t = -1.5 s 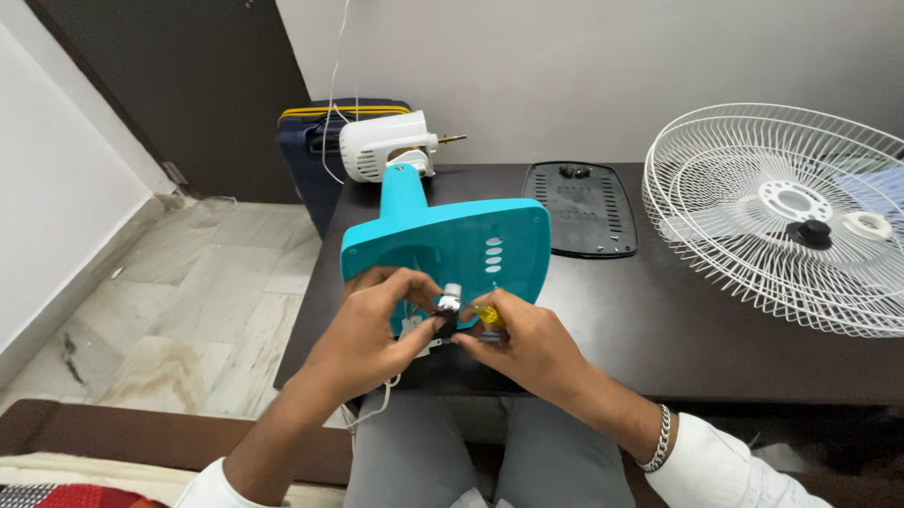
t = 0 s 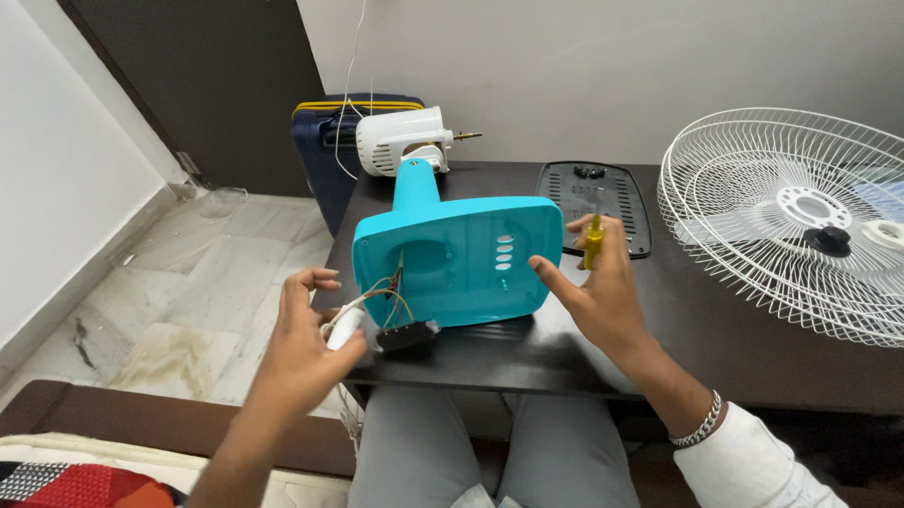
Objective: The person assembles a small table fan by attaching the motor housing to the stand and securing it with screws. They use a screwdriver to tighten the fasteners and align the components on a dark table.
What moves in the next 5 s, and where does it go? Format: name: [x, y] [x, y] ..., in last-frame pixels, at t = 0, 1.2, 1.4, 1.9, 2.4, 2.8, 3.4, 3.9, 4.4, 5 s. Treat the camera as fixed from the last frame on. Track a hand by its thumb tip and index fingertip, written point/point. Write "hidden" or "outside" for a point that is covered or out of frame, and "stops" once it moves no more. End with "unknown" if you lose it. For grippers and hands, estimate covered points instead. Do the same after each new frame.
turquoise fan stand with white motor: [424, 220] [409, 232] [398, 231] [392, 234] [370, 232] [344, 233] [355, 240] [374, 248] [419, 242] [462, 233]
yellow screwdriver: [593, 240] [547, 266] [534, 281] [559, 223] [550, 199] [564, 166] [543, 162] [581, 204] [654, 259] [672, 293]
left hand: [358, 336]/[329, 276] [334, 273]/[341, 224] [314, 268]/[324, 221] [269, 245]/[309, 239] [229, 215]/[279, 257] [176, 201]/[249, 225] [177, 189]/[263, 219] [214, 158]/[285, 202] [309, 120]/[358, 169] [397, 116]/[415, 153]
right hand: [533, 265]/[571, 229] [506, 306]/[526, 281] [492, 324]/[505, 287] [564, 222]/[536, 242] [550, 210]/[539, 234] [531, 186]/[554, 191] [503, 179]/[532, 188] [541, 228]/[568, 230] [591, 289]/[630, 274] [617, 339]/[659, 282]

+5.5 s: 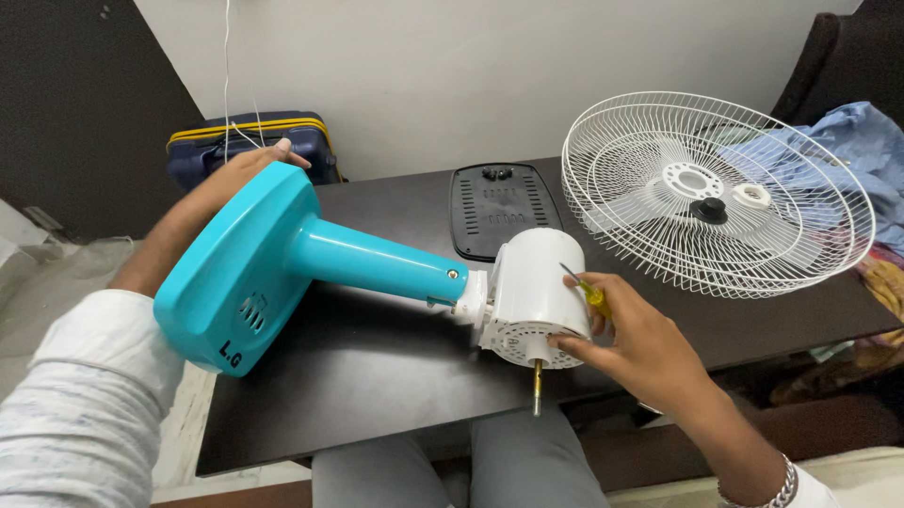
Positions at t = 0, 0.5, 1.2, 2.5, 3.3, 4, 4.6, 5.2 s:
turquoise fan stand with white motor: [377, 265] [380, 261] [374, 265] [362, 259] [356, 273] stops
yellow screwdriver: [589, 292] [586, 268] [586, 295] [644, 251] [581, 243] [589, 245] [534, 253] [479, 248]
left hand: [294, 145]/[310, 165] [306, 180]/[300, 164] [367, 276]/[370, 258] [367, 263]/[381, 252] [355, 266]/[365, 269] [383, 288]/[398, 316] [419, 314]/[429, 259] [428, 314]/[425, 264]
right hand: [552, 345]/[574, 277] [544, 321]/[561, 256] [558, 391]/[563, 285] [623, 289]/[620, 251] [534, 261]/[565, 242] [547, 263]/[580, 248] [530, 261]/[524, 247] [465, 251]/[481, 238]

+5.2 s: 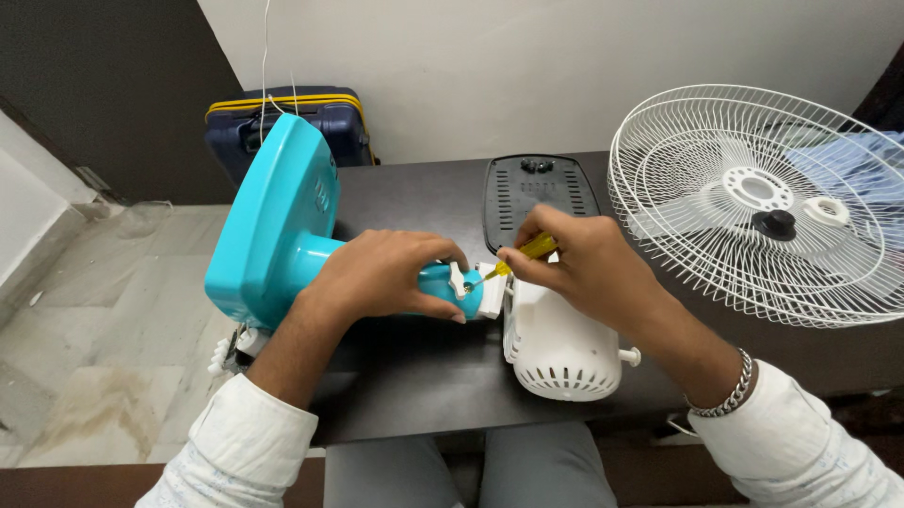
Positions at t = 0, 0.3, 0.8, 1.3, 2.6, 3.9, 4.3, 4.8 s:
yellow screwdriver: [520, 255] [514, 254] [493, 251] [512, 235] [548, 165] [551, 214] [534, 216] [529, 223]
left hand: [459, 323]/[458, 266] [459, 320]/[458, 265] [460, 305]/[457, 260] [465, 307]/[449, 266] [484, 288]/[462, 262] [474, 284]/[462, 263] [472, 296]/[468, 265] [449, 312]/[482, 277]
right hand: [504, 258]/[522, 244] [498, 258]/[517, 243] [475, 249]/[507, 235] [504, 218]/[531, 221] [561, 183]/[541, 186] [562, 236]/[534, 227] [549, 243]/[523, 209] [543, 249]/[516, 228]

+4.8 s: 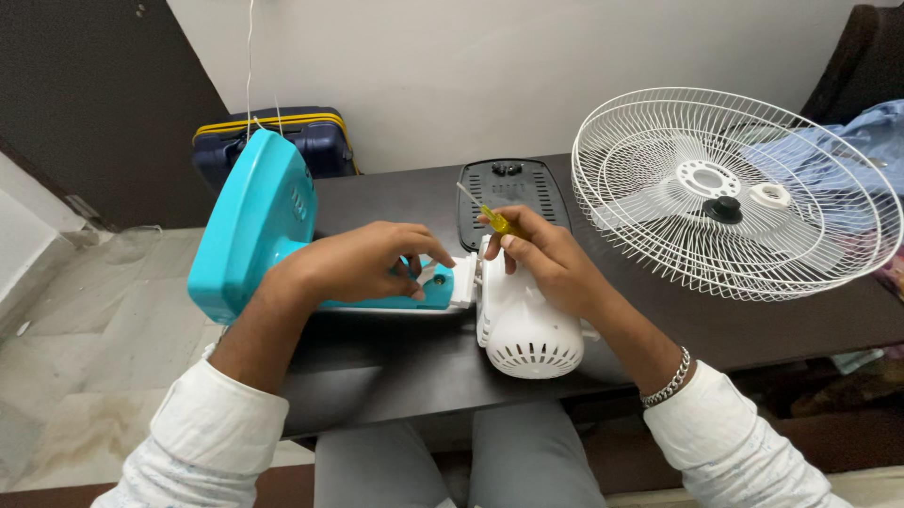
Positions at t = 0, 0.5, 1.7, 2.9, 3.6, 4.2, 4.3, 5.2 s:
yellow screwdriver: [493, 219] [489, 215] [450, 242] [454, 243] stops
left hand: [423, 300]/[453, 268] [431, 306]/[451, 266] [438, 283]/[417, 253] [435, 295]/[424, 257] [427, 298]/[423, 265] [421, 290]/[432, 257] [422, 286]/[434, 255] [428, 294]/[438, 261]
right hand: [506, 240]/[482, 224] [478, 233]/[489, 243] [437, 275]/[453, 261] [437, 271]/[462, 260] [440, 275]/[456, 262] [443, 284]/[458, 266] [443, 288]/[455, 266] [435, 272]/[465, 271]

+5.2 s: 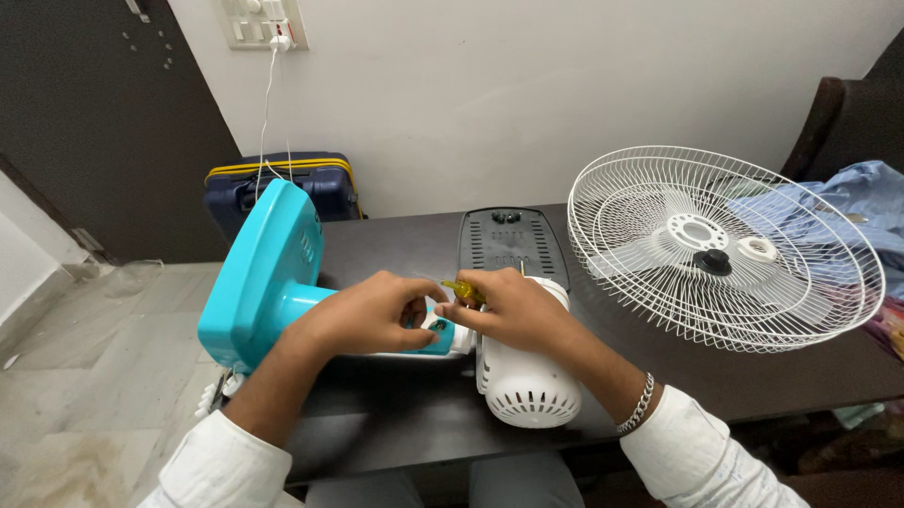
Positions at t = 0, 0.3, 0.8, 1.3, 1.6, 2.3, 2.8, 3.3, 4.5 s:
yellow screwdriver: [462, 291] [462, 290] [505, 263] [703, 273] [702, 278] [611, 349] [587, 363] [598, 363] [609, 359]
white wing knob bolt: [429, 313] [431, 305] [481, 283] [694, 290] [694, 300] stops
left hand: [432, 336]/[443, 304] [450, 331]/[427, 300] [472, 314]/[476, 265] [520, 312]/[528, 272] [534, 308]/[540, 273] [535, 423]/[569, 343] [541, 420]/[565, 344] stops
right hand: [440, 314]/[468, 313] [439, 315]/[470, 314] [476, 293]/[479, 273] [700, 298]/[696, 276] [706, 308]/[701, 288] [604, 347]/[582, 373] [583, 356]/[581, 393] [583, 382]/[581, 377] [582, 374]/[578, 361]

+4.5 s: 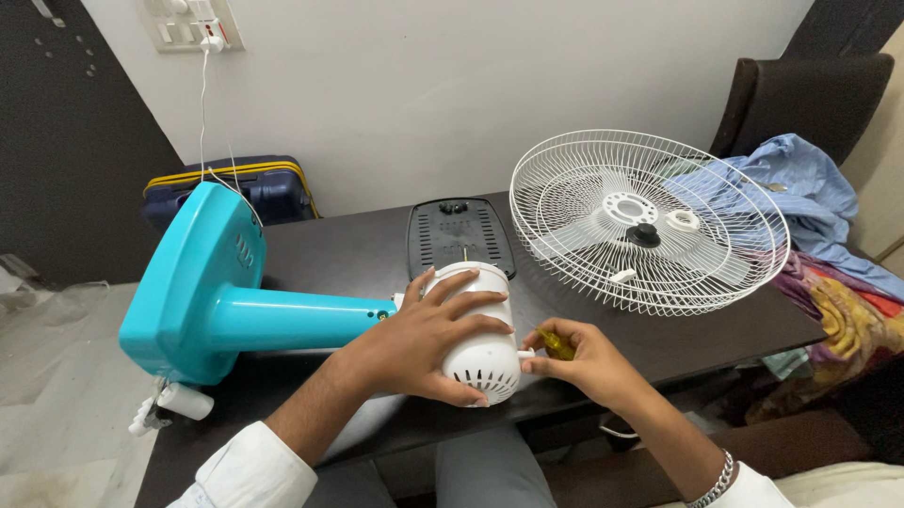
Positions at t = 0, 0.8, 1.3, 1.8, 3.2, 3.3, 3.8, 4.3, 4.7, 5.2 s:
left hand: [483, 408]/[502, 334] [484, 410]/[503, 334] [484, 410]/[503, 333] [485, 407]/[504, 332] [475, 388]/[490, 304] [459, 354]/[459, 277] [405, 350]/[384, 298] [410, 347]/[380, 306] [414, 343]/[383, 300] [415, 338]/[383, 303]
right hand: [528, 359]/[525, 346] [528, 360]/[524, 357] [527, 356]/[524, 365] [529, 357]/[523, 354] [530, 344]/[524, 350] [530, 346]/[525, 350] [531, 361]/[529, 343] [533, 359]/[535, 352] [532, 349]/[530, 353] [534, 353]/[531, 346]

